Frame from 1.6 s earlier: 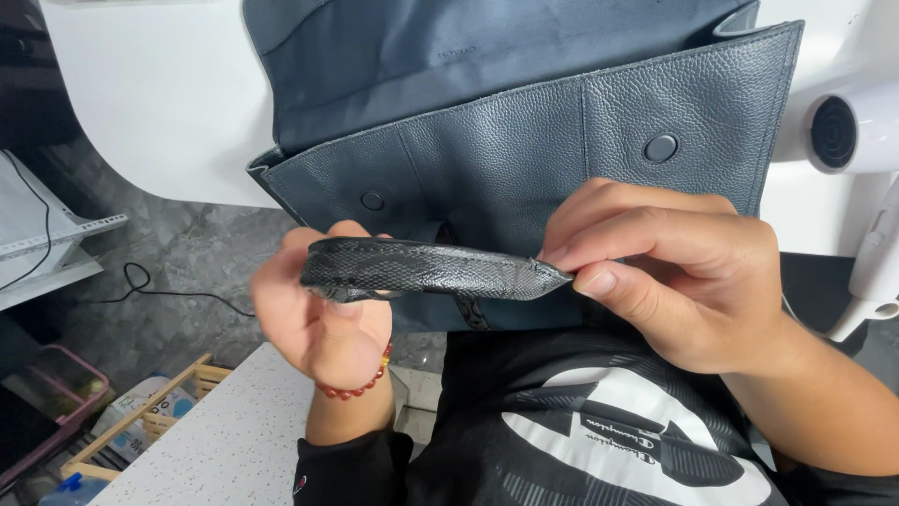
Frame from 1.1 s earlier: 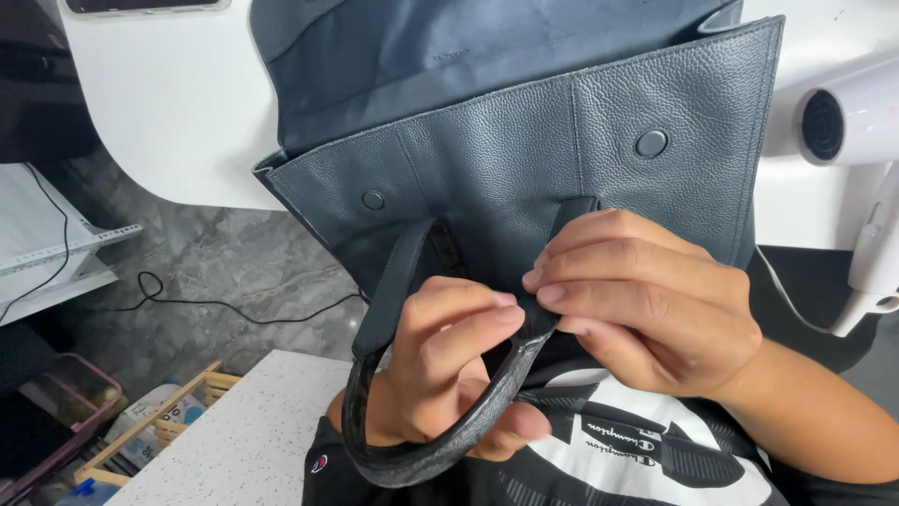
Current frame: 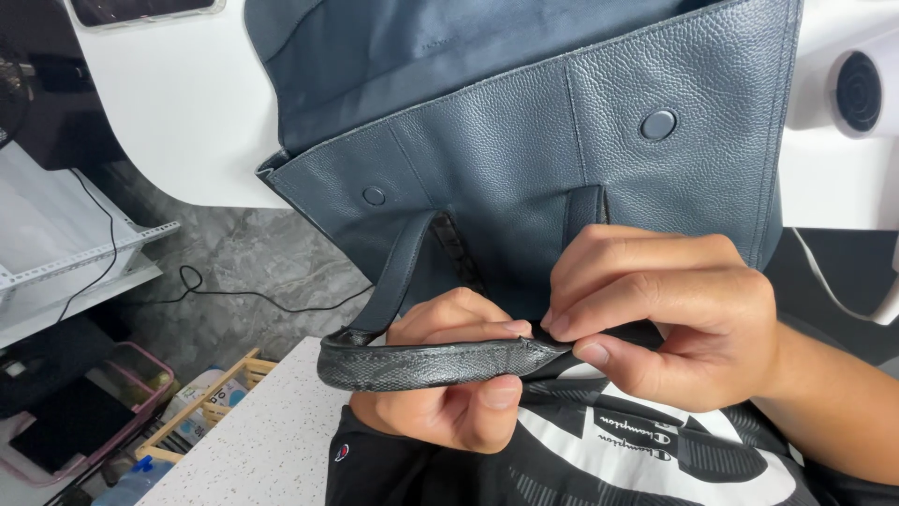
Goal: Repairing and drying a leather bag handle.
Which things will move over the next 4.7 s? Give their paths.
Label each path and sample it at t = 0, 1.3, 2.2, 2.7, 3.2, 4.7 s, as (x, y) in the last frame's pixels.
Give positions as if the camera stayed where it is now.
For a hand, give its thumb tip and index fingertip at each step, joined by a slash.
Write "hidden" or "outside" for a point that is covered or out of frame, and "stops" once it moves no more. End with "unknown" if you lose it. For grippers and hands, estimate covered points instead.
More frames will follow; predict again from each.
dark blue leather bag: (520, 148) (523, 144) (512, 158) (514, 153) (538, 156) (597, 153)
left hand: (513, 374)/(508, 322) (535, 429)/(527, 376) (544, 433)/(535, 377) (515, 374)/(508, 320) (463, 335)/(467, 276) (548, 85)/(542, 111)
right hand: (580, 340)/(568, 328) (559, 350)/(587, 330) (570, 352)/(596, 330) (552, 332)/(577, 316) (570, 290)/(596, 269) (613, 247)/(607, 196)

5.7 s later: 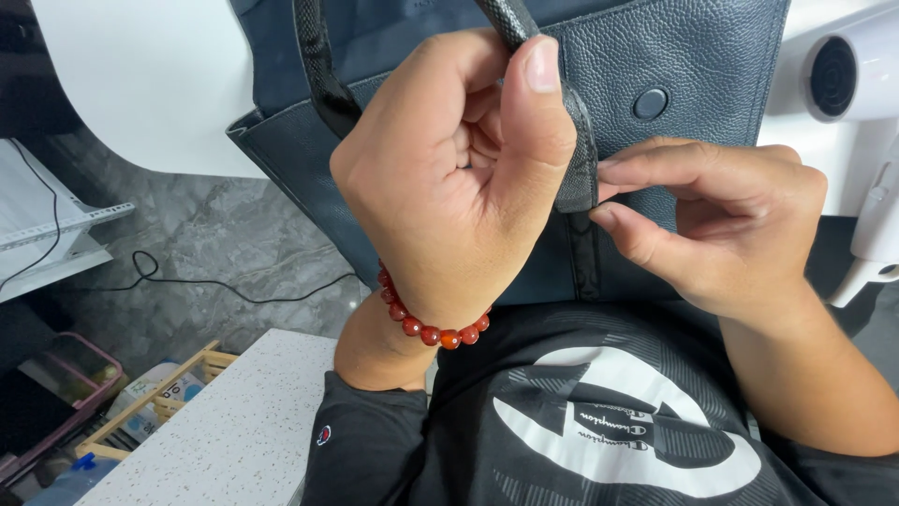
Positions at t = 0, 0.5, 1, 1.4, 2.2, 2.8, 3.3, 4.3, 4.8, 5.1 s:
dark blue leather bag: (597, 119) (588, 103) (586, 101) (553, 92) (513, 106) (496, 118) (497, 117) (502, 109) stops
left hand: (550, 54)/(532, 83) (505, 1)/(507, 9) (504, 6)/(508, 5) (508, 76)/(511, 82) (552, 196)/(538, 172) (536, 255)/(525, 212) (542, 258)/(526, 216) (529, 273)/(510, 251) (519, 219)/(507, 187) (516, 214)/(507, 173)
right hand: (605, 209)/(615, 167) (600, 178)/(601, 121) (599, 169)/(603, 123) (597, 183)/(612, 147) (603, 232)/(620, 214) (610, 246)/(611, 231) (599, 254)/(608, 231) (590, 266)/(600, 251) (580, 235)/(598, 223) (582, 250)/(604, 226)

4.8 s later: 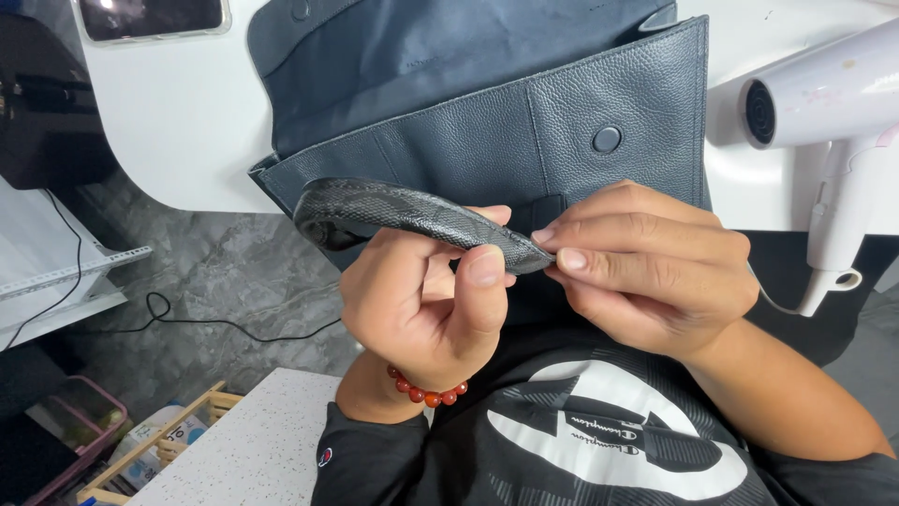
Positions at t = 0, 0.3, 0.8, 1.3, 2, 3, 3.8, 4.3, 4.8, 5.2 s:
dark blue leather bag: (480, 157) (480, 157) (474, 155) (467, 167) (477, 178) (466, 187) stops
left hand: (492, 241)/(483, 217) (488, 236)/(482, 206) (495, 238)/(493, 211) (462, 240)/(427, 174) (378, 180)/(376, 153) (374, 216)/(395, 207) (413, 195)/(344, 181) (386, 199)/(307, 201) (375, 196)/(293, 212) (391, 186)/(278, 181)
right hand: (548, 257)/(558, 244) (550, 270)/(564, 247) (544, 285)/(561, 250) (541, 231)/(554, 159) (545, 89)/(558, 26) (563, 124)/(581, 80) (574, 152)/(597, 106) (567, 171)/(591, 121) (564, 178)/(588, 129) (558, 161)/(583, 99)

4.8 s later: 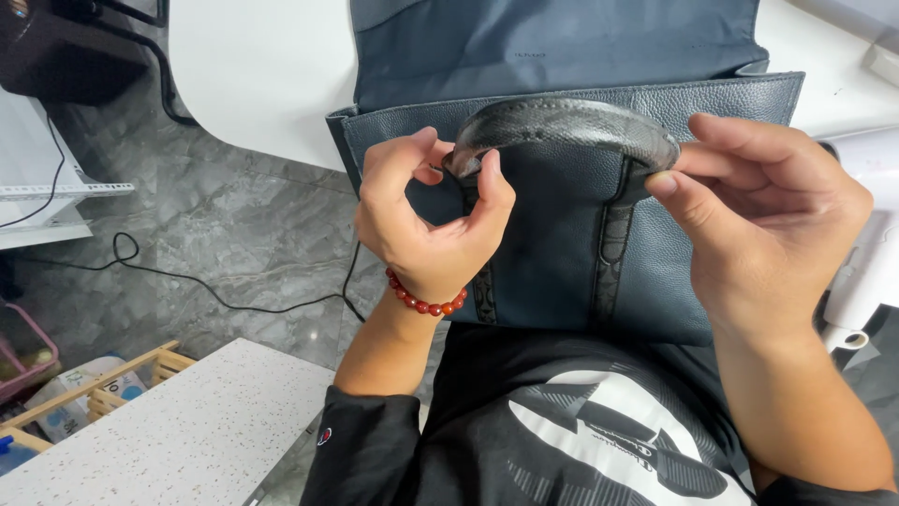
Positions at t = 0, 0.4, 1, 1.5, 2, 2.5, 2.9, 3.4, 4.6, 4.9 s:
dark blue leather bag: (559, 171) (559, 167) (558, 158) (558, 160) (558, 146) (553, 164) (570, 197) (576, 183) (629, 192) (634, 187)
pink and white hair dryer: (877, 225) (877, 225) (877, 225) (877, 225) (877, 225) (877, 225) (877, 225) (877, 225) outside outside
left hand: (487, 147)/(425, 134) (489, 147)/(409, 104) (465, 171)/(474, 167) (456, 173)/(475, 174) (435, 191)/(443, 191) (456, 150)/(434, 157) (518, 29)/outside (614, 127)/(607, 101) (701, 357)/(785, 355) (730, 351)/(779, 339)
right hand: (665, 175)/(701, 134) (668, 156)/(708, 104) (665, 161)/(700, 119) (666, 160)/(700, 113) (625, 300)/(631, 280) (714, 288)/(739, 291) outside outside/(605, 499) outside outside

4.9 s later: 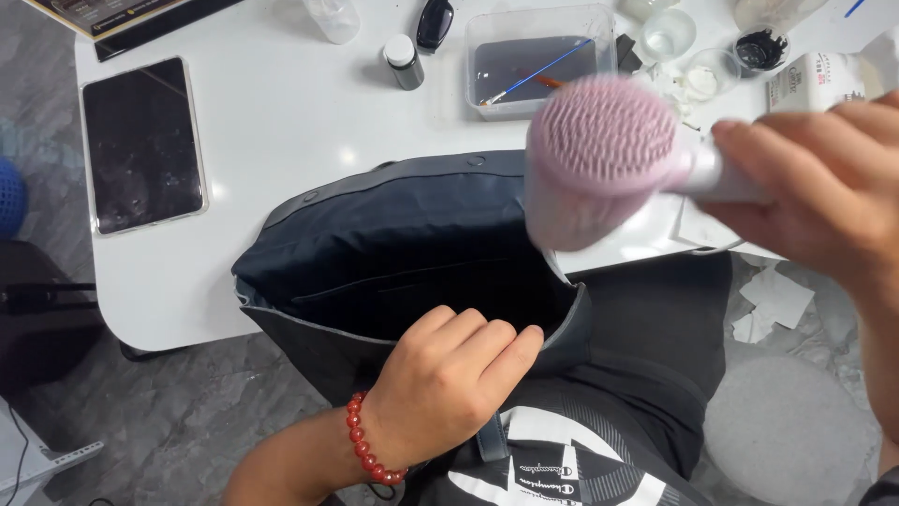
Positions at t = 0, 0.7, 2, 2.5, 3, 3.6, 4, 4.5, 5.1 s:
dark blue leather bag: (407, 278) (409, 281) (408, 281) (391, 284) (389, 288) (397, 287) stops
pink and white hair dryer: (607, 162) (569, 222) (552, 232) (496, 268) (478, 248) (499, 234) (499, 233) (502, 220) (512, 254)
right hand: (683, 201)/(720, 136) (680, 202)/(661, 139) (670, 217)/(638, 164) (663, 205)/(583, 163) (596, 169)/(553, 152) (600, 166)/(570, 139) (606, 164)/(575, 138) (616, 160)/(578, 126) (631, 189)/(584, 158)

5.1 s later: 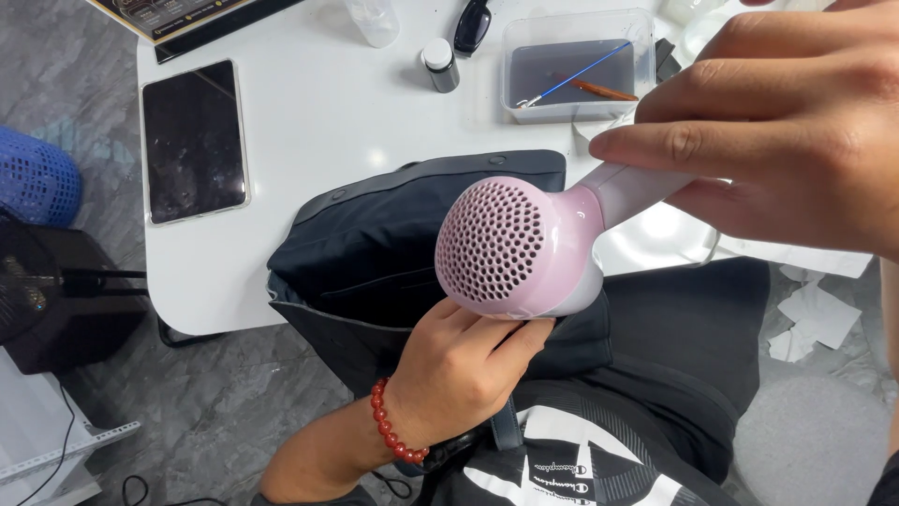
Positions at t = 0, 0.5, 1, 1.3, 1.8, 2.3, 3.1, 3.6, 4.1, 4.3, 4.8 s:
dark blue leather bag: (419, 274) (420, 275) (426, 272) (426, 277) (412, 284) (399, 286) (385, 281) (389, 279) (414, 229) (432, 222) (438, 232)
pink and white hair dryer: (527, 246) (516, 214) (502, 163) (525, 212) (563, 186) (575, 173) (590, 126) (630, 120) (885, 352) outside outside
left hand: (530, 338)/(546, 317) (533, 340)/(543, 316) (531, 330)/(540, 311) (531, 337)/(541, 314) (520, 333)/(530, 306) (506, 324)/(532, 295) (513, 314)/(547, 292) (509, 333)/(551, 311) (530, 333)/(564, 300) (558, 338)/(583, 307) (574, 342)/(595, 310)
right hand: (649, 184)/(602, 150) (625, 161)/(587, 132) (635, 133)/(584, 98) (638, 133)/(598, 99) (627, 124)/(623, 102) (633, 127)/(646, 95) (673, 99)/(692, 87) (686, 120)/(716, 93) (843, 338)/(875, 327) (743, 371)/(766, 363) (714, 388)/(729, 382)

